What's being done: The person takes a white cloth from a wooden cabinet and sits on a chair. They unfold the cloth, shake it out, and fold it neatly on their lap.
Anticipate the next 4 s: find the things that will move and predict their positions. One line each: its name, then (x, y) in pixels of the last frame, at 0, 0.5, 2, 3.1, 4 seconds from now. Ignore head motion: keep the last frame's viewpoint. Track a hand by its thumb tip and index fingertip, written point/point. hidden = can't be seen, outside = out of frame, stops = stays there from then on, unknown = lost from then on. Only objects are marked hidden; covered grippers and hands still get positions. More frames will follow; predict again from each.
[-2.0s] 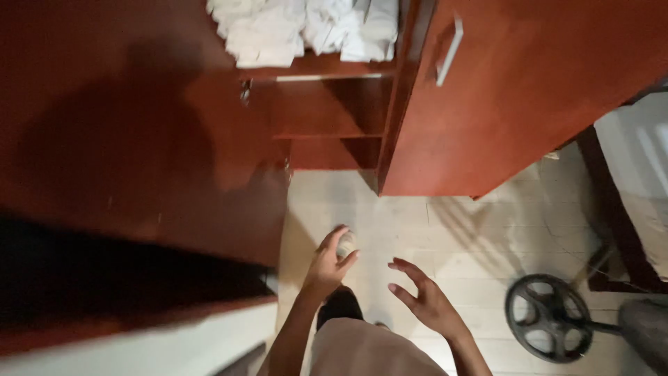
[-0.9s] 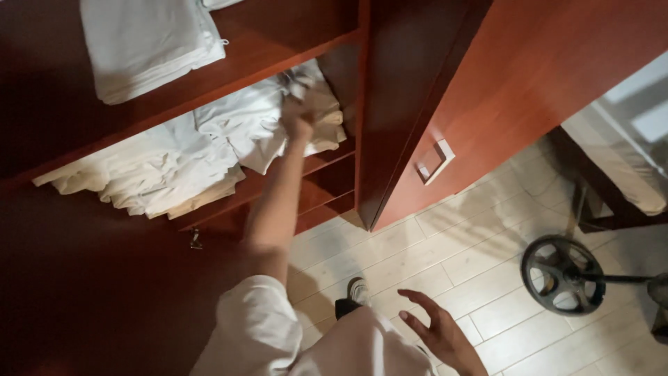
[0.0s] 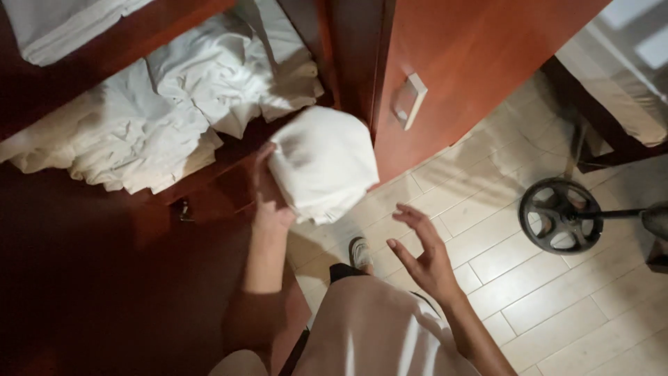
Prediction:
white cloth: (324, 164) (452, 192) outside outside outside
left hand: (269, 148)/(284, 141) (461, 225)/(451, 187) outside outside outside
right hand: (385, 243)/(391, 214) (472, 227)/(436, 232) outside outside outside

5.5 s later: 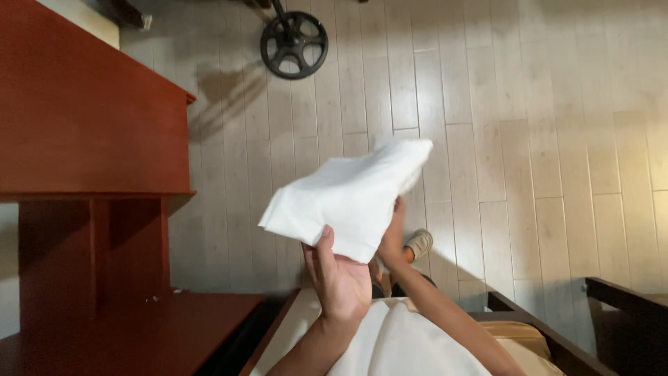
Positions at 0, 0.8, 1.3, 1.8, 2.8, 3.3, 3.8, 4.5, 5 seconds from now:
white cloth: (350, 201) (333, 266) (364, 296) (333, 266) (355, 329) (359, 340) (356, 338) (359, 325) (356, 305)
left hand: (324, 236)/(319, 210) (277, 320)/(269, 322) (301, 290)/(309, 291) (259, 287)/(247, 282) outside/(340, 348) (298, 343)/(291, 326) outside/(351, 369) (333, 328)/(314, 310) (275, 278)/(263, 262)
right hand: (388, 221)/(388, 205) (400, 283)/(386, 273) (396, 264)/(404, 247) (401, 244)/(400, 221) outside outside outside outside (439, 349)/(425, 331)

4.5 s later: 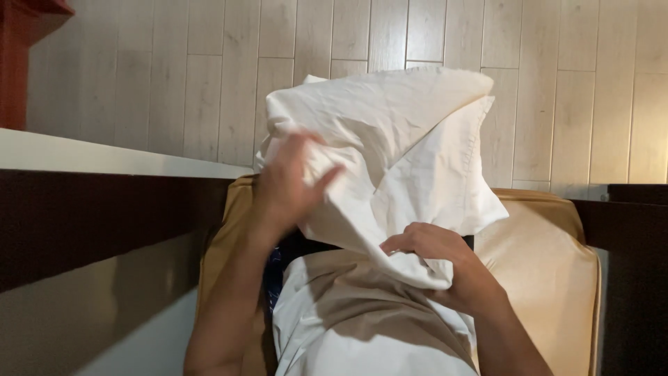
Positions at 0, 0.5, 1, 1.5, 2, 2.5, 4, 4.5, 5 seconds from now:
white cloth: (384, 162) (378, 150) (373, 24) (403, 124) (434, 153) (415, 193) (389, 161) (389, 147) (442, 137)
left hand: (340, 168)/(318, 142) (273, 88)/(258, 75) outside (136, 86)/(127, 77) (404, 169)/(417, 147) (383, 254)/(388, 246) (405, 256)/(385, 252) (391, 221)/(408, 197) (335, 110)/(331, 100)
right hand: (405, 290)/(391, 255) (480, 223)/(469, 194) outside (652, 193)/(653, 150) (460, 183)/(454, 164) (486, 225)/(484, 206) (417, 227)/(394, 213) (430, 196)/(420, 183) (582, 130)/(578, 126)

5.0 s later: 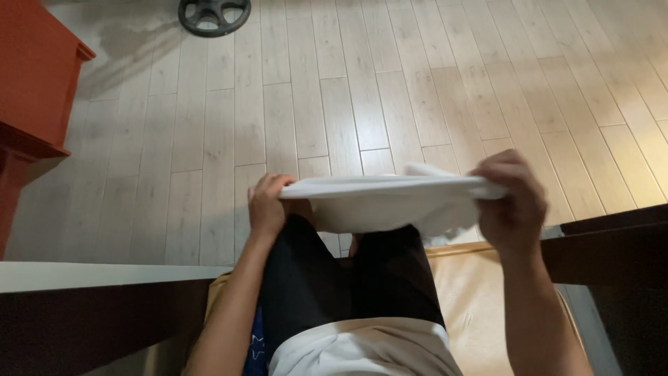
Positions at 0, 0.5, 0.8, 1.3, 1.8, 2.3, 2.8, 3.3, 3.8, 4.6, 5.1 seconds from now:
white cloth: (386, 201) (401, 191) (399, 214) (379, 218) (340, 226) (335, 224) (333, 215) (327, 237) (343, 223) stops
left hand: (299, 192)/(294, 184) (218, 213)/(213, 210) (269, 291)/(269, 273) (211, 267)/(208, 265) (364, 266)/(360, 248) (344, 255)/(336, 242) (245, 254)/(247, 242) (202, 218)/(201, 218) (361, 260)/(371, 249) (359, 266)/(369, 245) (357, 265)/(367, 240)
right hand: (477, 180)/(473, 177) (588, 123)/(589, 114) (617, 158)/(603, 154) (610, 157)/(615, 156) (375, 242)/(348, 242) (341, 265)/(335, 252) (396, 210)/(383, 202) (405, 281)/(387, 260) (362, 286)/(374, 261) (359, 293)/(361, 283) (369, 262)/(371, 253)

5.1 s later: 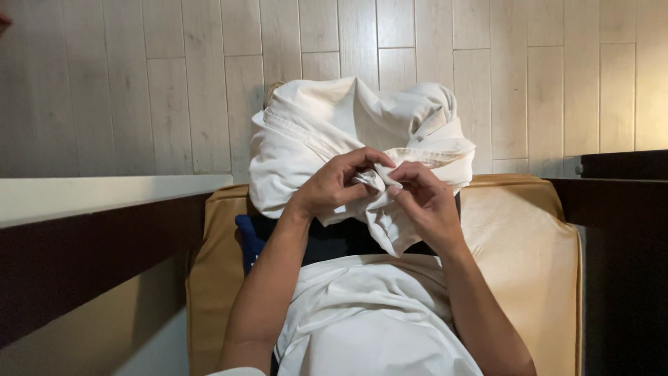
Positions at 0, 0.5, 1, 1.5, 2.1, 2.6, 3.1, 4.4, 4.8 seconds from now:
white cloth: (362, 144) (362, 142) (363, 143) (364, 146) (367, 149) (325, 76) (254, 40) (350, 10) (360, 23)
left hand: (375, 193)/(389, 166) (381, 185)/(392, 157) (377, 194)/(378, 181) (380, 200)/(395, 173) (343, 86)/(358, 71) outside outside outside outside
right hand: (389, 190)/(392, 181) (401, 185)/(397, 167) (394, 189)/(396, 179) (390, 194)/(395, 188) (374, 206)/(399, 164) (489, 98)/(481, 74) (468, 64)/(460, 77) outside outside

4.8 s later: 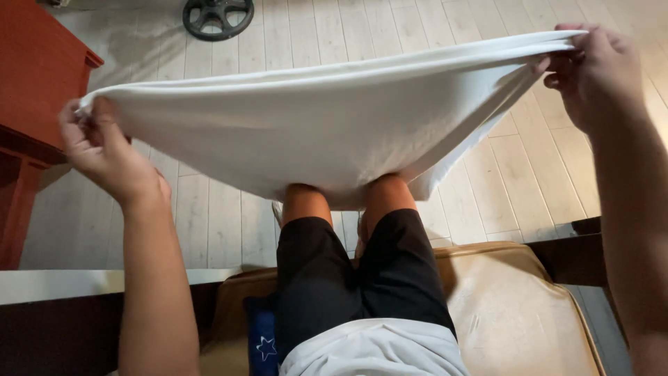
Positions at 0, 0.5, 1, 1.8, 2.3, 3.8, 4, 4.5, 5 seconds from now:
white cloth: (339, 120) (372, 212) (394, 277) (365, 223) (366, 209) (385, 248) (370, 222) (366, 203) (363, 202)

